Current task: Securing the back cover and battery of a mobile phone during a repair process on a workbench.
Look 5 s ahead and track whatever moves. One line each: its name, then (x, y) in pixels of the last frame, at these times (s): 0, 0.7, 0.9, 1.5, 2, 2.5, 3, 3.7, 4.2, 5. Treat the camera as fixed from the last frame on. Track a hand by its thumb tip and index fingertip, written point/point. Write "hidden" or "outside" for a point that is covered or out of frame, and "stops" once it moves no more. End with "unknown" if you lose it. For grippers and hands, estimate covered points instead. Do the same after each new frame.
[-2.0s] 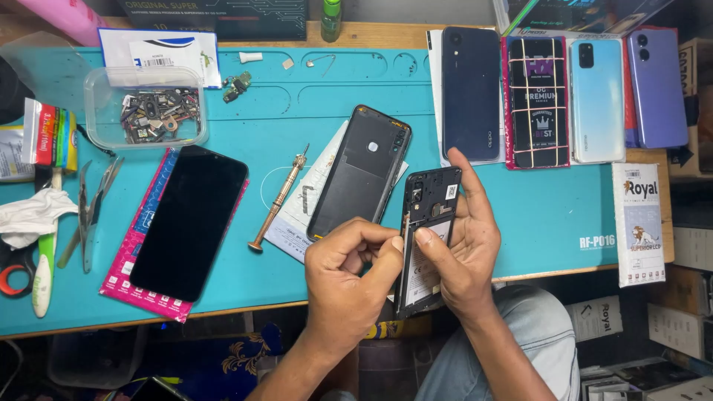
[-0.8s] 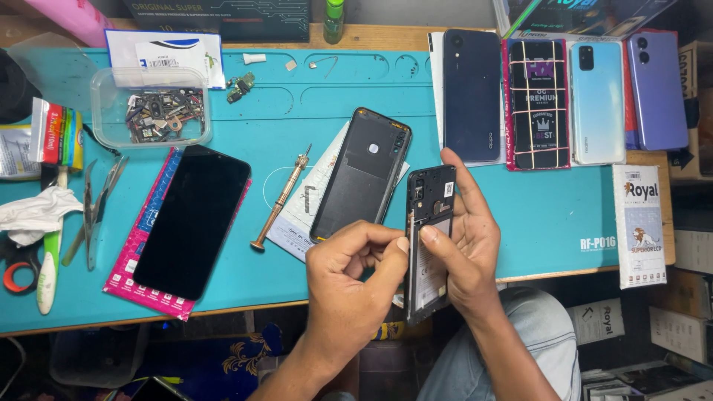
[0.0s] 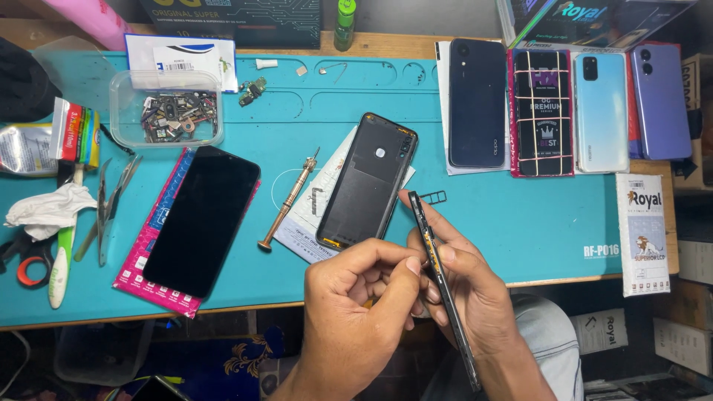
black phone body with battery: (443, 287) (437, 288) (436, 287) (442, 281) (442, 280) (440, 281) (478, 268) (477, 265) (442, 274) (442, 291)
green phone back cover with black inside: (368, 184) (368, 184) (368, 184) (368, 184) (368, 184) (368, 184) (371, 183) (399, 203) (400, 270) (388, 269)
left hand: (417, 260)/(430, 268) (418, 264)/(427, 272) (422, 263)/(427, 274) (412, 264)/(424, 271) (405, 265)/(417, 272) (405, 262)/(419, 271) (382, 237)/(327, 184) (388, 246)/(366, 254) (424, 337)/(405, 288) (359, 333)/(383, 248)
right hand: (440, 247)/(404, 196) (436, 249)/(409, 191) (433, 253)/(429, 179) (435, 255)/(470, 174) (431, 260)/(481, 175) (430, 259)/(472, 177) (502, 256)/(504, 200) (486, 257)/(484, 217) (413, 280)/(412, 288) (452, 299)/(472, 226)

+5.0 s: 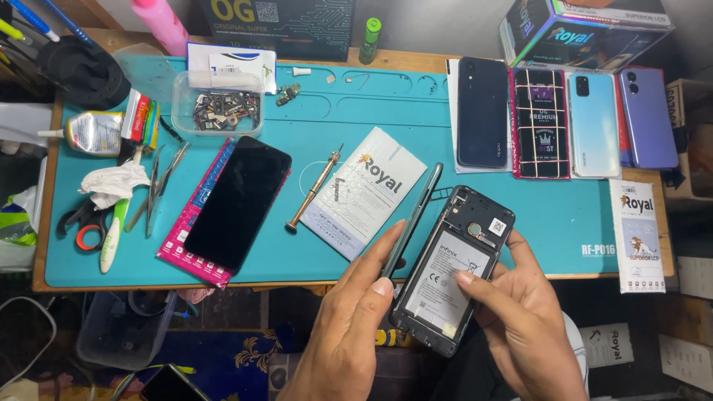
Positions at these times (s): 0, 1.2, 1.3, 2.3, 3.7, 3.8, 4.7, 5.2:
black phone body with battery: (452, 271) (455, 268) (458, 271) (450, 296) (452, 292) (449, 296) (446, 320) (472, 292)
green phone back cover with black inside: (409, 232) (428, 253) (433, 258) (449, 296) (451, 292) (448, 296) (445, 319) (472, 287)
left hand: (385, 279)/(403, 220) (415, 294)/(418, 232) (424, 305)/(421, 235) (410, 248)/(417, 215) (422, 244)/(425, 244) (420, 248)/(419, 249) (433, 232)/(446, 218) (431, 288)/(427, 267)
right hand: (462, 274)/(479, 215) (454, 267)/(472, 212) (468, 259)/(473, 214) (465, 269)/(479, 223) (467, 267)/(472, 217) (466, 272)/(467, 221) (448, 291)/(449, 214) (578, 315)/(481, 280)

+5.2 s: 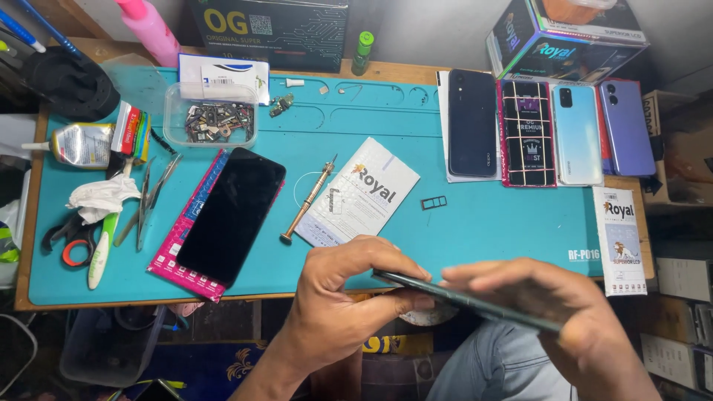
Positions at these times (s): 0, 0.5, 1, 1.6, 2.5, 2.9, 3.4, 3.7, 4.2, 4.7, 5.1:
black phone body with battery: (468, 304) (471, 309) (475, 309) (461, 292) (446, 317) (444, 315) (437, 300) (437, 300) (445, 237) (462, 240) (452, 246)
green phone back cover with black inside: (468, 301) (471, 306) (475, 306) (462, 289) (450, 313) (451, 310) (450, 292) (450, 291) (443, 221) (460, 238) (451, 245)
left hand: (427, 300)/(423, 280) (445, 316)/(438, 295) (449, 312)/(438, 296) (437, 288)/(420, 264) (446, 310)/(445, 301) (446, 303)/(441, 295) (449, 291)/(445, 250) (449, 291)/(446, 249) (406, 240)/(385, 229) (439, 282)/(431, 252) (421, 263)/(443, 241)
right hand: (570, 329)/(476, 292) (474, 329)/(477, 305) (475, 326)/(480, 304) (467, 333)/(449, 273) (456, 301)/(390, 299) (456, 301)/(413, 343) (459, 294)/(410, 324) (460, 295)/(414, 332) (525, 236)/(519, 215) (478, 223)/(497, 184) (461, 233)/(487, 181)

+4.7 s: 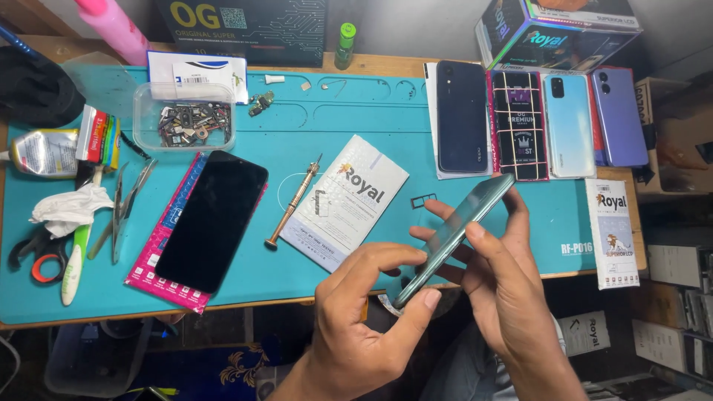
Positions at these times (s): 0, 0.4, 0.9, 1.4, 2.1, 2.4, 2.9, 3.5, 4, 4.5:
black phone body with battery: (455, 243) (444, 249) (438, 255) (434, 263) (433, 249) (438, 232) (424, 191) (461, 210) (434, 222) (410, 241)
green phone back cover with black inside: (452, 241) (443, 248) (437, 255) (426, 261) (425, 246) (430, 230) (425, 191) (458, 208) (433, 221) (402, 242)
left hand: (431, 290)/(422, 258) (412, 269)/(435, 245) (415, 259)/(431, 244) (413, 240)/(441, 187) (398, 217)/(411, 197) (396, 219)/(407, 199) (386, 238)/(384, 221) (416, 277)/(427, 256) (422, 238)/(431, 172) (397, 178)/(414, 174)
right hand: (471, 223)/(490, 180) (454, 234)/(480, 178) (444, 244)/(470, 183) (422, 265)/(449, 189) (412, 274)/(430, 189) (418, 272)/(434, 188) (515, 231)/(488, 197) (446, 240)/(446, 184) (422, 286)/(448, 177) (389, 297)/(421, 177)

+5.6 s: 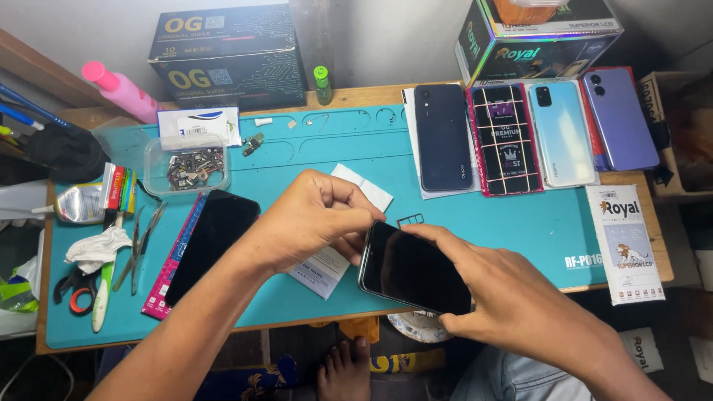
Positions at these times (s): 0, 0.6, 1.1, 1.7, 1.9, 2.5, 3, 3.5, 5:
black phone body with battery: (418, 270) (422, 268) (421, 251) (432, 248) (440, 249) (455, 285) (451, 292) (446, 271) (448, 284)
green phone back cover with black inside: (414, 270) (416, 267) (405, 250) (358, 232) (338, 226) (335, 222) (322, 229) stops
left hand: (373, 220)/(376, 231) (381, 180)/(395, 194) (414, 258)/(402, 197) (341, 233)/(348, 201) (320, 222)/(327, 200) (317, 229)/(302, 201) (335, 234)/(334, 217) (418, 259)/(427, 256) (422, 270)/(427, 269)
right hand: (451, 321)/(401, 236) (434, 329)/(405, 230) (418, 298)/(401, 214) (443, 282)/(423, 232) (447, 270)/(434, 227) (456, 277)/(443, 266) (453, 282)/(430, 261) (442, 263)/(449, 213) (446, 273)/(420, 228)

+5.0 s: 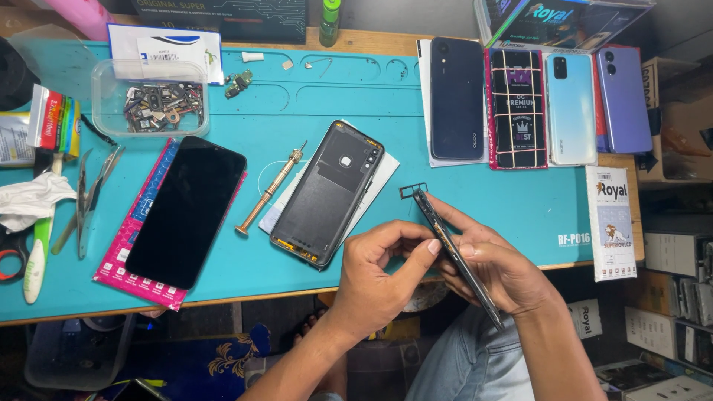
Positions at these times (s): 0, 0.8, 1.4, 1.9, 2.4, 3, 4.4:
black phone body with battery: (458, 258) (446, 251) (445, 244) stops
left hand: (436, 243)/(441, 242) (423, 236)/(435, 244) (420, 231)/(427, 246) (417, 234)/(430, 244) (417, 234)/(430, 244) (422, 237)/(437, 233) (422, 231)/(429, 246)
right hand: (458, 247)/(422, 198) (448, 248)/(448, 180) (441, 249)/(468, 177) (439, 249)/(477, 178) (439, 248)/(476, 178) (443, 243)/(473, 178) (439, 249)/(474, 178)

